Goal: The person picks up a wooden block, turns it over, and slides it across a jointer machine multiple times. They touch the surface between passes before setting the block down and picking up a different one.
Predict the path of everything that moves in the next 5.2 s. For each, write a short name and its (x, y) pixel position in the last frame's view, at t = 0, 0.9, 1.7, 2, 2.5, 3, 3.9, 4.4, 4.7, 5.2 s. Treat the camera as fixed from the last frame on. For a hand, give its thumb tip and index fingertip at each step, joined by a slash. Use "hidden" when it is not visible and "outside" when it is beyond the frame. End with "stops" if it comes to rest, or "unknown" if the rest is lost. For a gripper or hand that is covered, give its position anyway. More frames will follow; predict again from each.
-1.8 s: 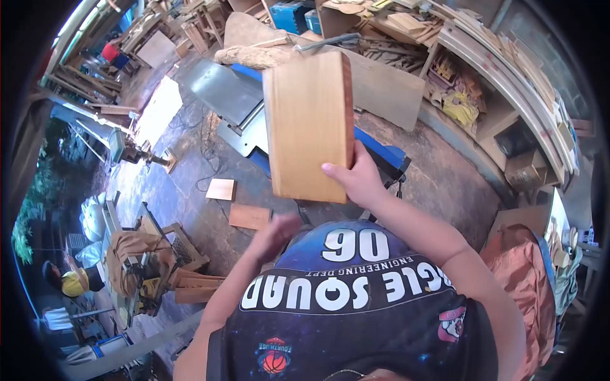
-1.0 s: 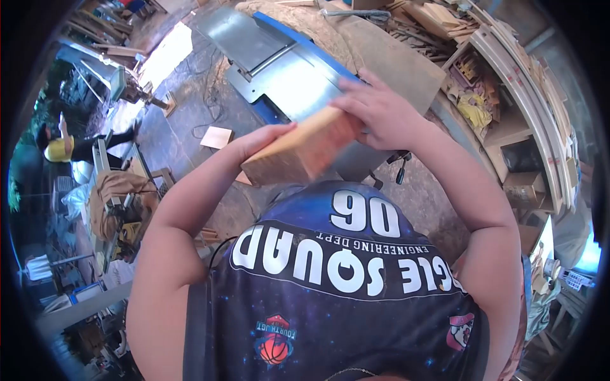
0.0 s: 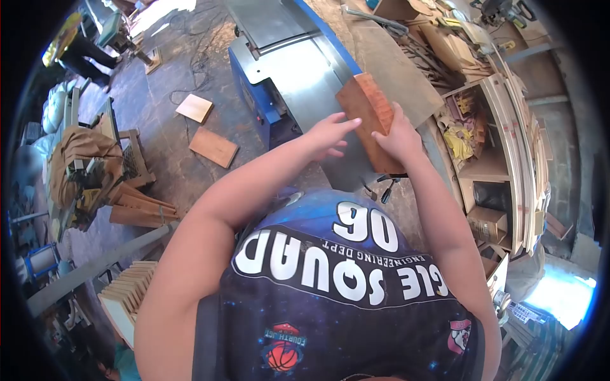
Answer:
thick wooden block with a planed face: (372, 122) (364, 96) (325, 38) (324, 35) (332, 47) (316, 26) (289, 11) outside (328, 43) (364, 100)
left hand: (360, 121)/(340, 117) (376, 94)/(340, 84) (333, 32)/(311, 30) (331, 28)/(315, 27) (342, 42)/(311, 40) (316, 12)/(309, 10) outside outside (260, 127)/(264, 127) (371, 98)/(341, 84)
right hand: (379, 135)/(396, 110) (379, 135)/(382, 99) (339, 61)/(338, 37) (336, 57)/(335, 34) (346, 75)/(346, 47) (323, 36)/(325, 14) (290, 1)/outside (291, 0)/outside (354, 75)/(355, 41) (380, 139)/(383, 106)

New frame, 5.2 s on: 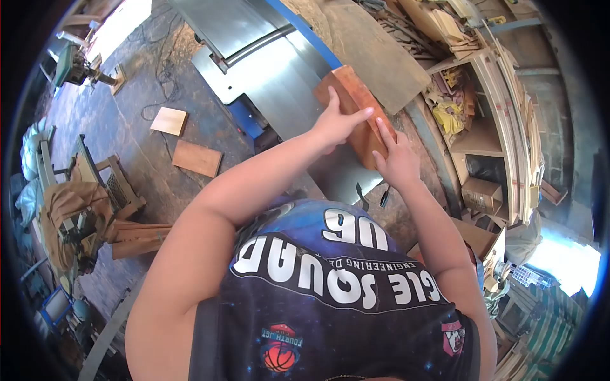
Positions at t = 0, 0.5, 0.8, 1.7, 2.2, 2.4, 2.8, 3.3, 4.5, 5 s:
thick wooden block with a planed face: (356, 114) (346, 95) (348, 95) (320, 55) (306, 42) (305, 42) (293, 39) (286, 36) hidden hidden
left hand: (367, 116)/(327, 95) (361, 89)/(313, 73) (350, 75)/(328, 56) (329, 51)/(304, 35) (308, 23)/(296, 14) (302, 20)/(291, 10) (295, 12)/(281, 6) (286, 5)/outside unknown
right hand: (378, 155)/(379, 120) (365, 137)/(362, 99) (371, 103)/(368, 66) (337, 88)/(332, 61) (321, 62)/(315, 35) (318, 52)/(312, 32) (311, 43)/(305, 21) (301, 35)/(296, 15) unknown

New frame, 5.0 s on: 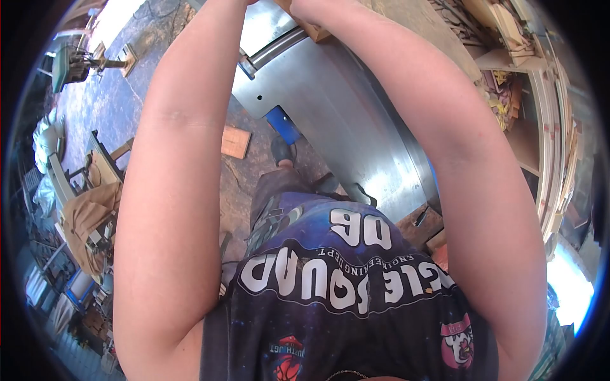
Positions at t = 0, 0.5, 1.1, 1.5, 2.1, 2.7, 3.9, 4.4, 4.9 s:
thick wooden block with a planed face: hidden hidden outside (356, 46) (471, 275) (430, 210) (417, 162) (397, 114) (369, 65)

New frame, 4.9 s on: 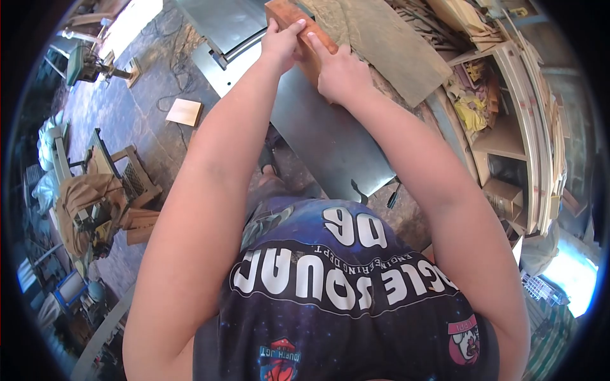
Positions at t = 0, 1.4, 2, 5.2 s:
thick wooden block with a planed face: (303, 40) (289, 33) (281, 25) hidden
left hand: (305, 22)/(278, 20) (281, 1)/outside outside unknown
right hand: (329, 74)/(315, 39) (301, 38)/(296, 14) (291, 28)/(289, 9) unknown

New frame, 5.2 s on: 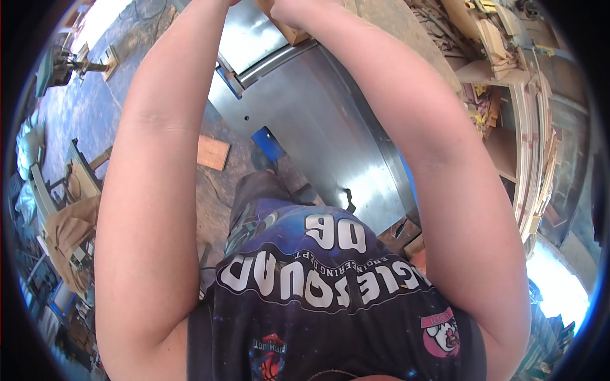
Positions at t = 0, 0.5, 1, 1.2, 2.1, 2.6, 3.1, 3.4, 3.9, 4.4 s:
thick wooden block with a planed face: hidden outside (279, 34) (295, 109) (344, 215) (277, 242) (318, 228) (305, 228) (259, 203) (206, 196)

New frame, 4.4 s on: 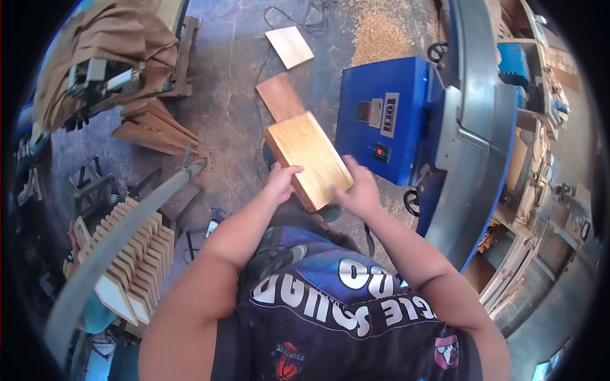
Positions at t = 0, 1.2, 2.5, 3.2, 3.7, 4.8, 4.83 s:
thick wooden block with a planed face: (309, 160) (294, 47) stops
rough reddish-brown wooden block: (280, 98) (285, 100) (352, 239) (438, 315) (421, 284) (442, 251) (444, 250)
left hand: (302, 166)/(298, 158) (269, 87)/(262, 82) (317, 145)/(335, 146) (440, 314)/(447, 293) (435, 259)/(434, 242) (455, 258)/(466, 233) (455, 258)/(467, 233)
right hand: (337, 188)/(350, 156) (297, 124)/(306, 131) (373, 285)/(390, 279) (427, 327)/(437, 314) (419, 303)/(414, 292) (423, 282)/(441, 268) (423, 281)/(441, 267)

